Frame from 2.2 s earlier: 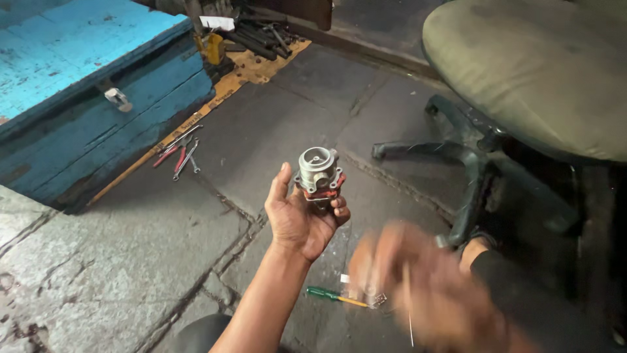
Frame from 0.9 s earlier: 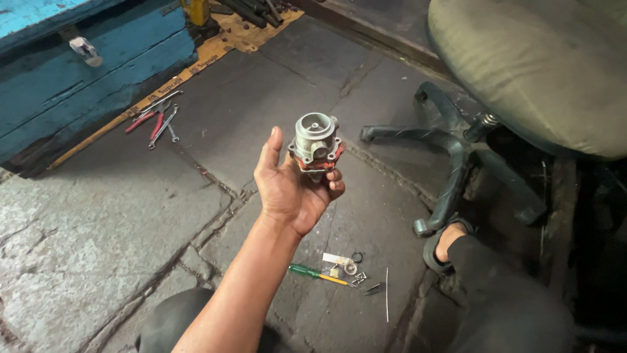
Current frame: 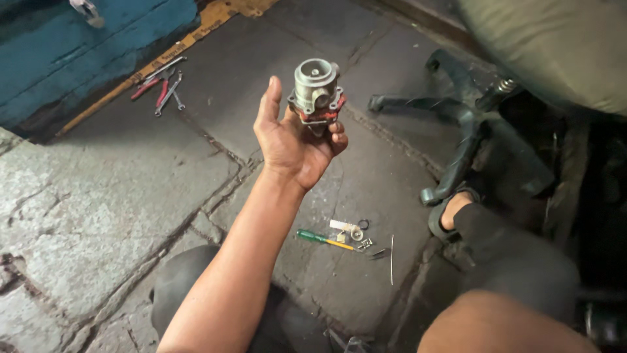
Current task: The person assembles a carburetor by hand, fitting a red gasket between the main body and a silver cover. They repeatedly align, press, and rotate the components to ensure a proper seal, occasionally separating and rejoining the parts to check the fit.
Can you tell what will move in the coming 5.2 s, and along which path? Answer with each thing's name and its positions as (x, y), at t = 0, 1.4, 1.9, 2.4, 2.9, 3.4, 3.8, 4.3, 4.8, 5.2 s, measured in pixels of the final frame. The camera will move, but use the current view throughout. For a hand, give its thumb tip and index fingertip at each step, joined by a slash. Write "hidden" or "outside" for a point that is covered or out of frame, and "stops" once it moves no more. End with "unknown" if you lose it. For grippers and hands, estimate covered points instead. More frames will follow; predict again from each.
silver metal carburetor assembly with red gasket: (316, 93) (318, 97) (342, 114) (335, 127) (337, 125) (344, 130) (346, 128) (340, 127) (332, 128) (336, 124)
left hand: (269, 79)/(328, 85) (279, 78)/(330, 85) (308, 91)/(348, 109) (305, 104)/(342, 121) (301, 101)/(341, 119) (309, 98)/(347, 119) (305, 98)/(341, 117) (300, 98)/(338, 115) (294, 98)/(334, 113) (298, 97)/(339, 109)
right hand: (340, 320)/(333, 288) (369, 176)/(368, 130) (343, 139)/(349, 77) (344, 157)/(334, 91) (363, 147)/(328, 85) (368, 143)/(338, 103) (363, 145)/(345, 99) (352, 147)/(344, 100) (346, 145)/(337, 79) (348, 157)/(326, 86)

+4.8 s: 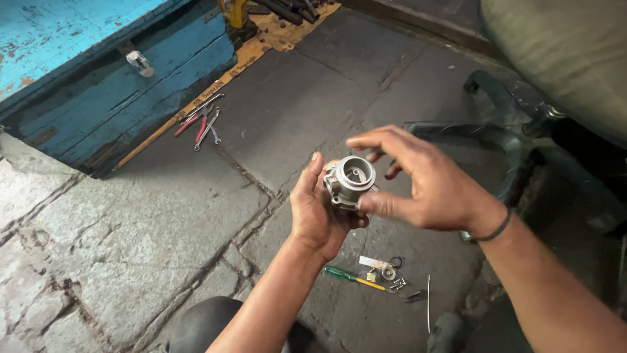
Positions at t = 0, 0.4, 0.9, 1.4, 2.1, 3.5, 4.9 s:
silver metal carburetor assembly with red gasket: (351, 183) (353, 182) (352, 183) (350, 185) (351, 192) (367, 183) (363, 191)
left hand: (313, 155)/(352, 167) (316, 154)/(358, 163) (314, 155)/(344, 158) (305, 153)/(334, 156) (296, 151)/(337, 156) (327, 180)/(347, 147) (324, 192)/(346, 148)
right hand: (361, 209)/(352, 143) (365, 218)/(341, 149) (354, 219)/(341, 145) (344, 220)/(337, 143) (342, 222)/(340, 152) (357, 218)/(364, 144) (348, 223)/(354, 152)

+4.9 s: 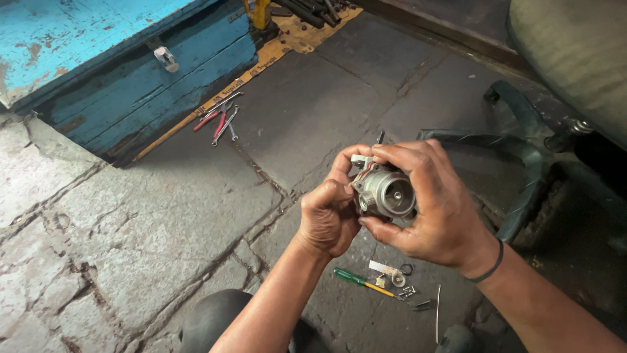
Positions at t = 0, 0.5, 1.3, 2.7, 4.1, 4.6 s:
silver metal carburetor assembly with red gasket: (384, 191) (385, 198) (385, 200) (365, 184) (368, 184) (363, 194)
left hand: (345, 190)/(368, 148) (348, 192)/(373, 152) (350, 195)/(371, 152) (341, 164)/(364, 161) (341, 164)/(372, 165) (344, 176)/(351, 159)
right hand: (367, 222)/(379, 151) (367, 224)/(370, 166) (369, 229)/(373, 168) (366, 219)/(375, 138) (367, 215)/(370, 143) (363, 226)/(363, 151)

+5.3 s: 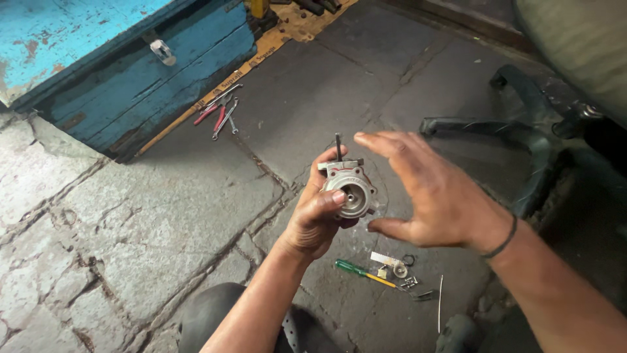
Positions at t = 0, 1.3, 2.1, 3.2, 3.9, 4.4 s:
left hand: (337, 198)/(341, 148) (337, 202)/(345, 148) (348, 206)/(339, 145) (341, 203)/(333, 145) (337, 201)/(329, 146) (336, 194)/(333, 146)
right hand: (369, 229)/(360, 137) (384, 199)/(381, 186) (382, 188)/(369, 171) (381, 192)/(364, 168) (377, 209)/(357, 169) (365, 204)/(356, 177)

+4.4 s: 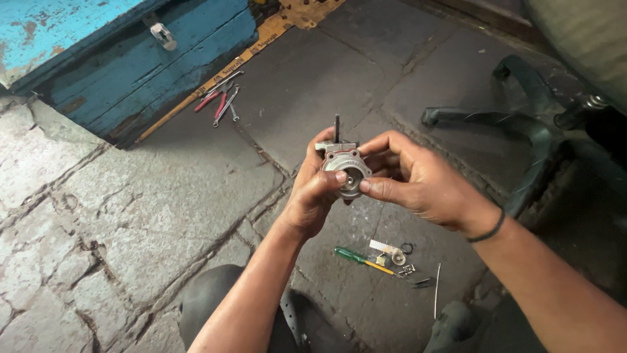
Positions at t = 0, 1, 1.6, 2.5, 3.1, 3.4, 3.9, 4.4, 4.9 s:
silver metal carburetor assembly with red gasket: (345, 172) (358, 154) (357, 153) (347, 172) (349, 187) stops
left hand: (337, 176)/(335, 130) (358, 165)/(352, 140) (358, 164)/(347, 137) (342, 157)/(348, 163) (344, 163)/(348, 183) stops
right hand: (367, 186)/(358, 160) (378, 172)/(375, 142) (374, 170)/(371, 142) (365, 162)/(365, 158) (361, 167)/(358, 176) stops

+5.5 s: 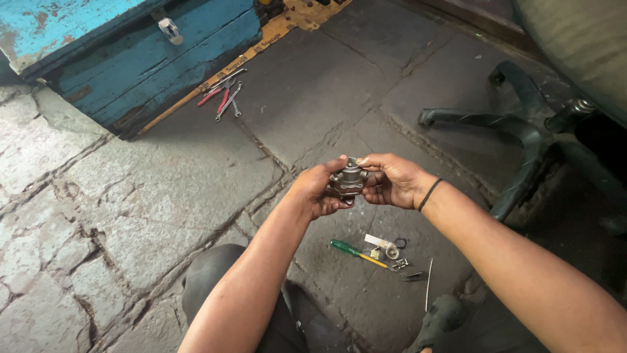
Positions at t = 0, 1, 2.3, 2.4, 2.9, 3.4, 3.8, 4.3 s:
silver metal carburetor assembly with red gasket: (351, 179) (351, 151) (364, 166) (365, 167) (369, 158) (364, 149) stops
left hand: (344, 156)/(351, 176) (325, 135)/(351, 147) (367, 172)/(361, 147) (368, 172)/(363, 150) (364, 166)/(361, 145) (350, 157)/(350, 138) stops
right hand: (359, 160)/(358, 171) (342, 173)/(354, 129) (364, 192)/(365, 144) (365, 191)/(364, 145) (365, 186)/(375, 116) (377, 176)/(377, 112) stops

